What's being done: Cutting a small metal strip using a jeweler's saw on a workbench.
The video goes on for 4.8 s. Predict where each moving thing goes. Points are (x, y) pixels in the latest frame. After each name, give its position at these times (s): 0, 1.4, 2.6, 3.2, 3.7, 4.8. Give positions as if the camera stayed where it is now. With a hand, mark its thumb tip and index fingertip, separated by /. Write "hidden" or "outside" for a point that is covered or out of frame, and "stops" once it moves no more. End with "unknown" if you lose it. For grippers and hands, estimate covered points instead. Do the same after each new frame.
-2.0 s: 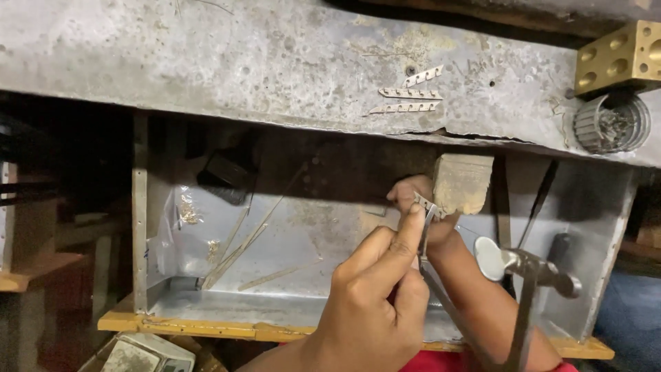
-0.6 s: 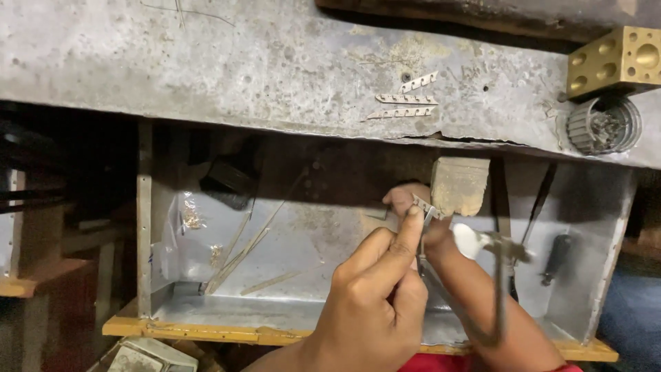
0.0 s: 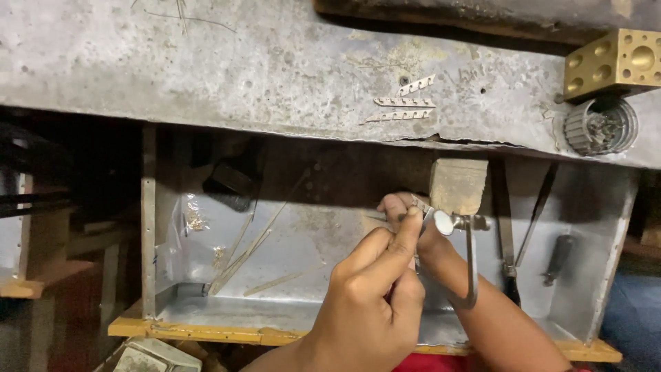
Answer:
jeweler's saw: (463, 248) (484, 268) (463, 247) (479, 269) stops

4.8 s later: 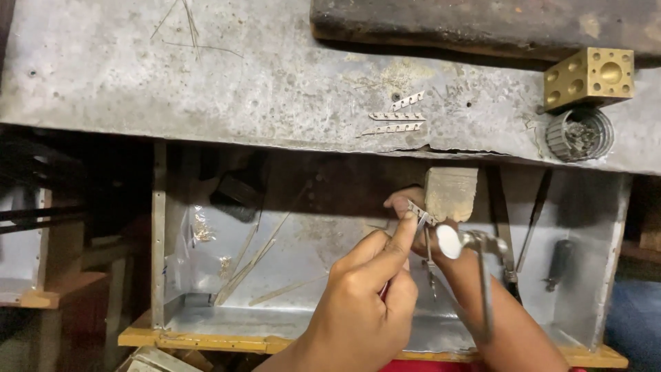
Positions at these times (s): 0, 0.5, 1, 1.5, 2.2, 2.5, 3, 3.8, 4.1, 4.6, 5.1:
jeweler's saw: (474, 269) (450, 248) (483, 283) (487, 281) (450, 255) (453, 253) (449, 253) (448, 250) (461, 252) (450, 248) (447, 251)
right hand: (398, 203)/(388, 207) (388, 216)/(390, 225) (397, 208)/(387, 210) (398, 209)/(386, 213) (393, 213)/(385, 217) (390, 208)/(383, 216) (390, 212)/(385, 218) (390, 211)/(385, 220) (393, 204)/(384, 212) (388, 210)/(382, 219) (391, 208)/(387, 215)

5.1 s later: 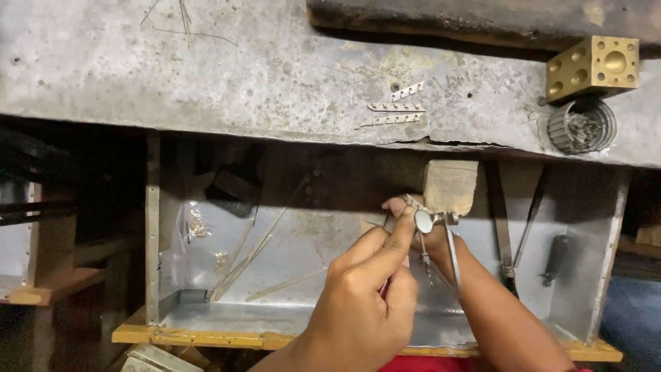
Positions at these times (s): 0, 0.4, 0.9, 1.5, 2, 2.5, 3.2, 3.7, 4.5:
jeweler's saw: (447, 246) (452, 242) (463, 250) (464, 256) (457, 237) (455, 235) (480, 253) (460, 245) (540, 278)
small perforated metal strip: (416, 204) (416, 203) (419, 206) (418, 209) (416, 202) (413, 202) (420, 206) (416, 205) (453, 248)
red-handled pliers: hidden hidden hidden (381, 287) (384, 285) (385, 289) (385, 288) (373, 281) (397, 307)
left hand: (398, 266)/(417, 208) (397, 265)/(416, 209) (398, 264)/(416, 209) (396, 265)/(417, 211) (396, 266)/(415, 211) (397, 263)/(414, 208) (397, 265)/(415, 210) (390, 262)/(416, 212) (402, 298)/(450, 247)
right hand: (391, 202)/(386, 210) (392, 202)/(385, 209) (395, 199)/(386, 202) (407, 196)/(396, 201) (394, 202)/(385, 213) (404, 217)/(394, 224) (398, 199)/(389, 203) (401, 215)/(388, 215) (454, 231)/(447, 241)

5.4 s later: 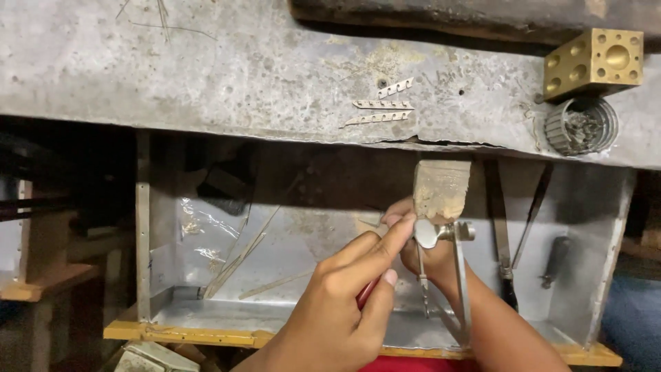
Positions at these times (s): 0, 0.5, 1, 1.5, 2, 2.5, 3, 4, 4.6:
jeweler's saw: (454, 262) (481, 267) (485, 272) (483, 277) (465, 262) (446, 248) (481, 279) (450, 251) (479, 268)
left hand: (389, 274)/(414, 217) (383, 277)/(409, 216) (383, 275)/(410, 216) (382, 275)/(413, 214) (381, 277)/(411, 221) (380, 280)/(411, 226) (375, 279)/(413, 219) stops
right hand: (399, 226)/(389, 221) (392, 212)/(383, 216) (390, 210)/(382, 214) (388, 203)/(381, 212) (388, 197)/(379, 208) stops

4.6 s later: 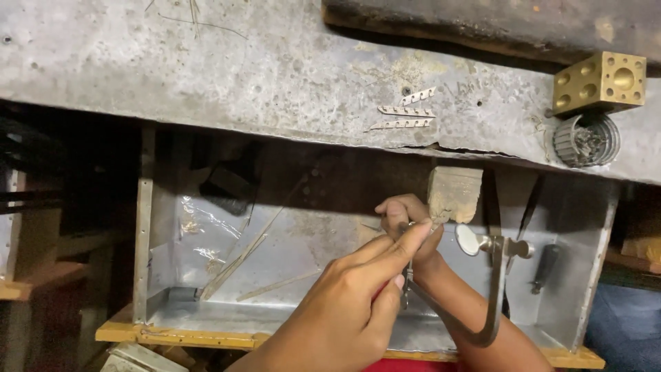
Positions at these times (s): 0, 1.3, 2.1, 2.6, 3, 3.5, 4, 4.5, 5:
jeweler's saw: (482, 273) (471, 272) (455, 260) (452, 261) (450, 262) (476, 275) (486, 273) (484, 278) (491, 284)
left hand: (393, 281)/(430, 224) (400, 277)/(430, 225) (401, 277)/(433, 226) (400, 275)/(434, 227) (395, 275)/(432, 226) (396, 280)/(433, 225) (410, 280)/(433, 226) (415, 277)/(435, 226) (414, 273)/(435, 225)
right hand: (394, 203)/(381, 213) (394, 199)/(384, 210) (391, 203)/(380, 210) (390, 206)/(381, 213) (388, 207)/(380, 212) (395, 202)/(382, 208) (404, 203)/(385, 209) (406, 198)/(391, 208) (408, 198)/(397, 212)

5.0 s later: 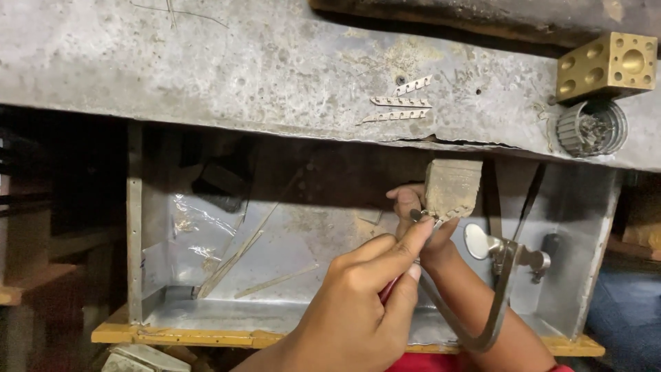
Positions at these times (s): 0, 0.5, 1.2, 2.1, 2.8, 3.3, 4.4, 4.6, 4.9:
jeweler's saw: (491, 277) (487, 281) (490, 279) (450, 245) (451, 250) (471, 278) (452, 258) (467, 277) (468, 277)
small perforated metal strip: (447, 215) (446, 216) (450, 216) (452, 213) (447, 220) (450, 229) (436, 222) (441, 222) (443, 222)
right hand: (405, 191)/(394, 205) (404, 184)/(392, 198) (431, 198)/(394, 194) (390, 194)/(381, 202) (389, 196)/(380, 204) (402, 191)/(388, 198) (397, 187)/(401, 212) (401, 183)/(400, 200) (396, 185)/(398, 207)

